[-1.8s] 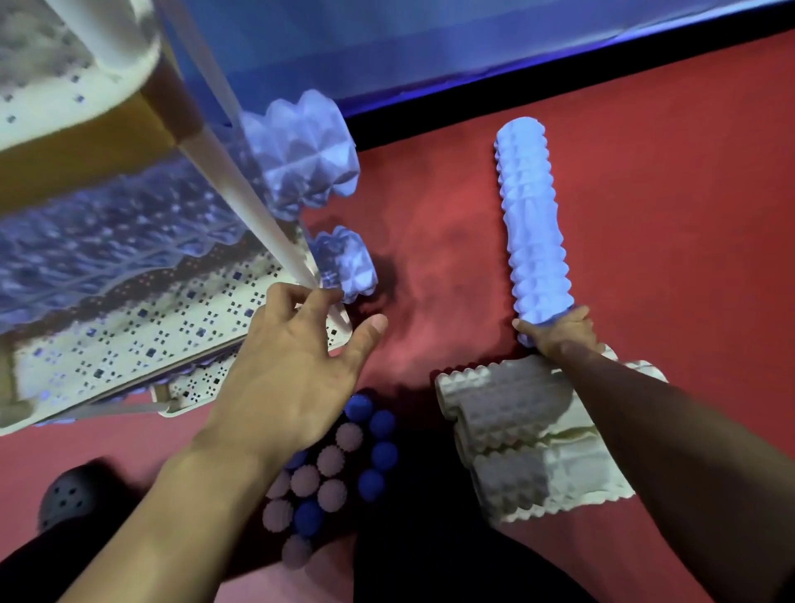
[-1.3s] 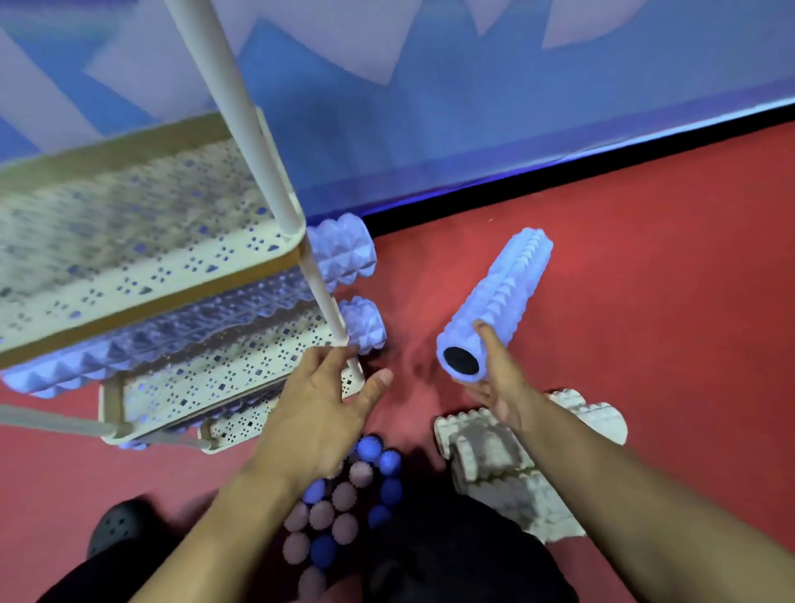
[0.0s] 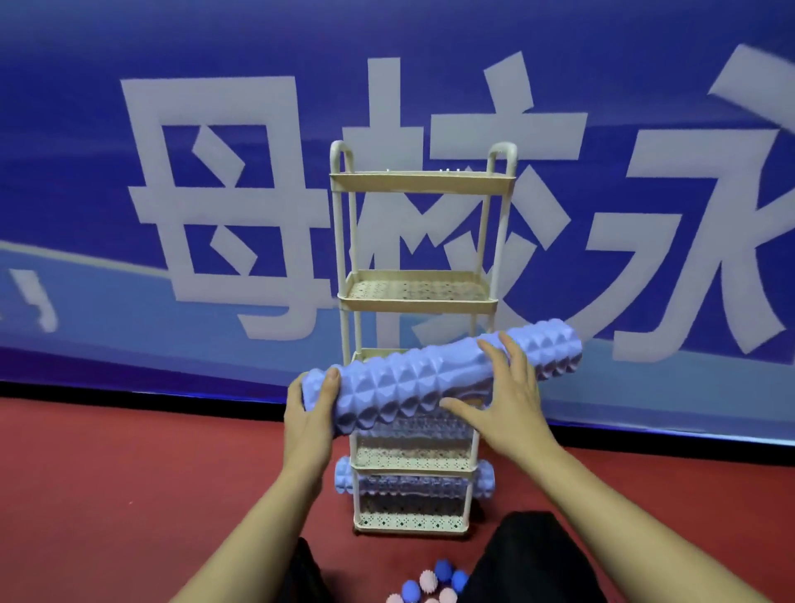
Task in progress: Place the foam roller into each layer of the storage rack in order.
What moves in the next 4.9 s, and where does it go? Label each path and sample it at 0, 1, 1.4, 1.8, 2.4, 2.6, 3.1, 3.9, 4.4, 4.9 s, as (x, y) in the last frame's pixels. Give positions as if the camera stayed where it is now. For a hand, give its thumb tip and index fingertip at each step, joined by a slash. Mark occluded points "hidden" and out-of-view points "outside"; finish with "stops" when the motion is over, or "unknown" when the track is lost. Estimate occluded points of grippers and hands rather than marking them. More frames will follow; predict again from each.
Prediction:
long blue foam roller: (441, 375) (493, 433) (482, 461) (447, 449) (421, 437) (417, 434) (416, 441) (415, 436) (411, 429) (402, 425)
left hand: (338, 370)/(332, 373) (330, 403)/(331, 408) (353, 414)/(343, 425) (378, 414)/(353, 433) (334, 419)/(325, 412) (334, 395)/(345, 395) (348, 397)/(349, 403) (338, 401)/(347, 399) (334, 391)/(339, 392) (323, 387)/(332, 385)
right hand: (442, 398)/(479, 338) (458, 432)/(479, 454) (459, 440)/(464, 450) (439, 428)/(438, 434) (415, 413)/(415, 429) (417, 416)/(413, 432) (417, 430)/(406, 452) (474, 450)/(491, 476) (478, 446)/(483, 462) (464, 456)/(474, 462)

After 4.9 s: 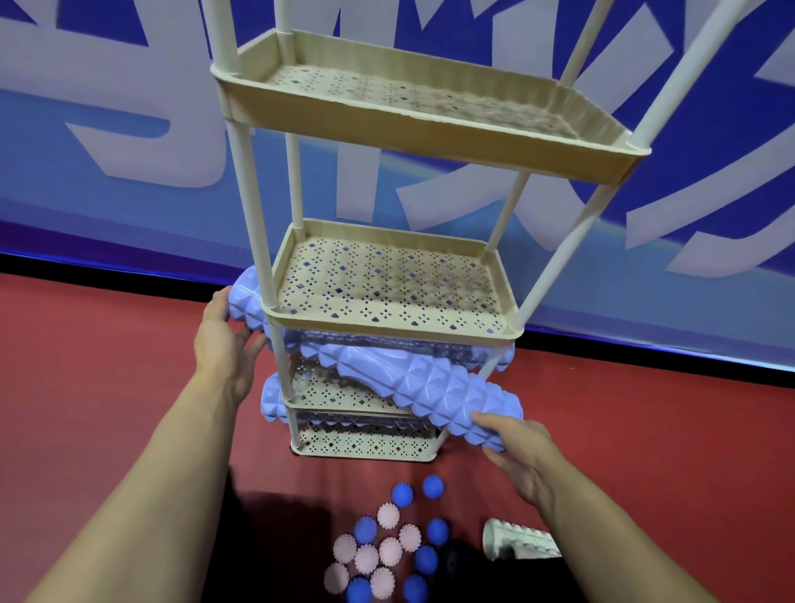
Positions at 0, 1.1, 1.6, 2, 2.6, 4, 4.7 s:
long blue foam roller: (376, 367) (353, 364) (337, 358) (338, 357) (337, 355) (392, 348) (394, 351)
left hand: (230, 294)/(249, 291) (217, 277)/(219, 264) (202, 289)/(217, 280) (193, 285)/(193, 273) (193, 288)/(200, 277) (287, 358)/(258, 310) (292, 373)/(237, 336)
right hand: (471, 417)/(481, 419) (448, 417)/(464, 408) (437, 396)/(485, 380) (440, 385)/(449, 377) (445, 393)/(448, 389) (491, 377)/(509, 342) (490, 388)/(522, 353)

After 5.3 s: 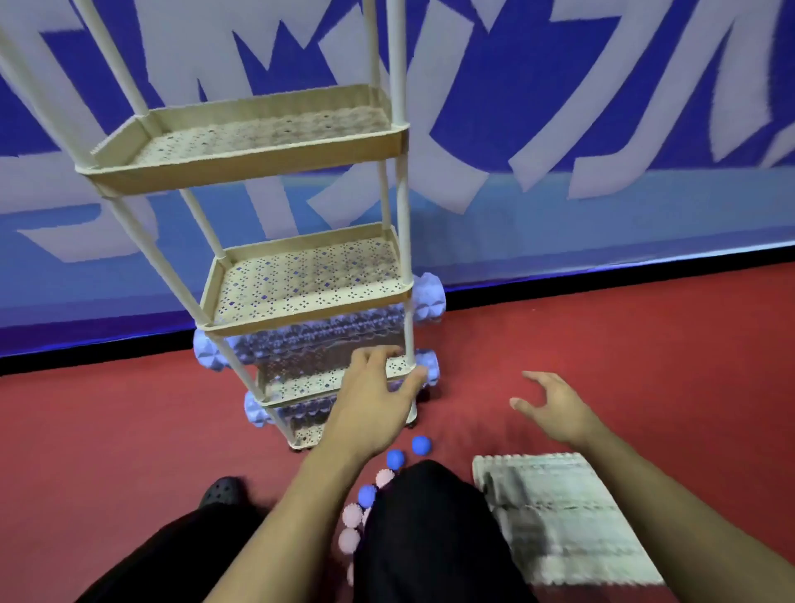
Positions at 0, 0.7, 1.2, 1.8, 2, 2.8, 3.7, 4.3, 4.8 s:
white foam roller: (562, 512) (562, 475) (563, 479) (583, 370) (523, 348) (299, 279) (301, 255) (311, 249) (311, 249)
left hand: (422, 366)/(404, 348) (546, 375)/(526, 364) (546, 352)/(524, 346) (521, 335)/(504, 324) (522, 377)/(493, 328) (308, 312)/(297, 248) (257, 299)/(243, 267) (302, 302)/(288, 272) (598, 402)/(568, 380)
right hand: (512, 407)/(523, 380) (533, 494)/(533, 457) (529, 492)/(522, 456) (585, 356)/(600, 351) (555, 328)/(543, 322) (360, 255)/(451, 186) (303, 275)/(293, 224) (339, 269)/(344, 250) (564, 482)/(562, 452)

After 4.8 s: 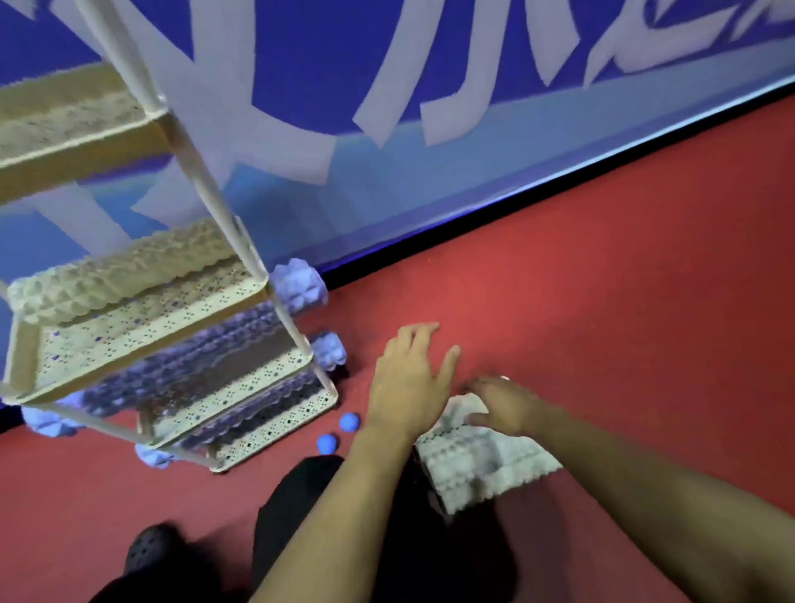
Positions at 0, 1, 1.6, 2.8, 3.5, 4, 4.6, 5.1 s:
white foam roller: (484, 455) (489, 426) (379, 244) (171, 303) (180, 311) (148, 318) stops
white foam roller: (499, 485) (499, 485) (499, 485) (499, 485) (499, 485) (499, 485) (501, 461) (503, 482)
left hand: (458, 352)/(438, 334) (447, 334)/(430, 330) (314, 319)/(281, 284) (107, 331)/(78, 276) (120, 311)/(84, 273) (389, 329)/(378, 313) (470, 319)/(458, 315) (487, 316)/(473, 312)
right hand: (463, 421)/(460, 393) (469, 440)/(478, 399) (352, 251)/(362, 218) (171, 280)/(191, 271) (219, 309)/(233, 288) (431, 350)/(433, 341) (486, 447)/(502, 443) (484, 453)/(501, 492)

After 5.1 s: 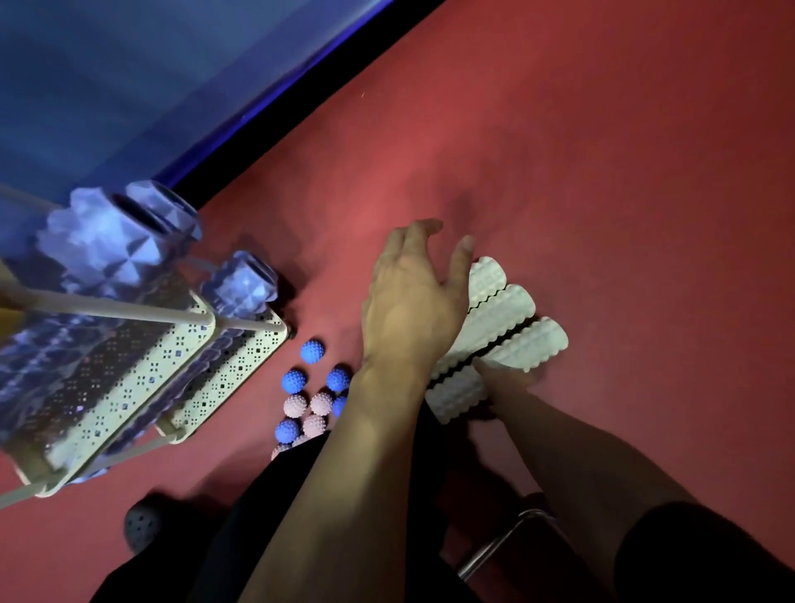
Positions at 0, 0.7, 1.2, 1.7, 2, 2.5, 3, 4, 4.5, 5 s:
white foam roller: (497, 369) (501, 365) hidden hidden hidden hidden hidden outside outside outside
left hand: (469, 235)/(442, 221) (443, 237)/(422, 228) (40, 364)/(103, 327) unknown
right hand: (474, 353)/(495, 378) (466, 339)/(457, 361) (343, 309)/(310, 305) unknown

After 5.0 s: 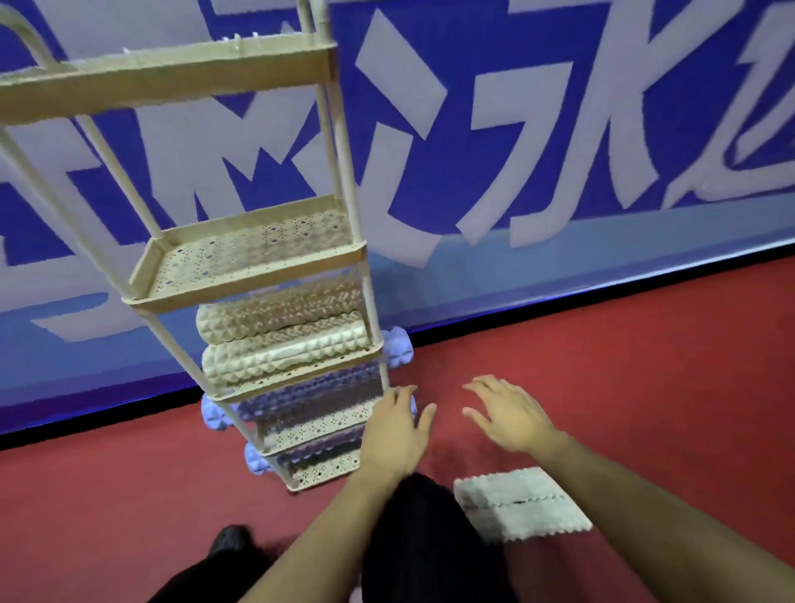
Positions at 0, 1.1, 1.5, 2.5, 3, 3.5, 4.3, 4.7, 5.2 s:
white foam roller: (509, 487) (509, 476) (512, 479) (440, 320) (274, 264) (222, 229) (219, 206) (236, 232) (242, 218)
left hand: (431, 405)/(415, 391) (502, 388)/(485, 372) (498, 386)/(480, 370) (430, 343)/(400, 313) (284, 307)/(255, 238) (239, 261)/(219, 200) (232, 241)/(212, 185) (247, 252)/(232, 204) (256, 234)/(244, 191)
right hand: (465, 408)/(464, 385) (501, 490)/(498, 464) (497, 497)/(493, 464) (434, 325)/(434, 315) (284, 249)/(283, 255) (274, 239)/(288, 257) (266, 213)/(276, 234) (288, 227)/(304, 229) (324, 294)/(319, 262)

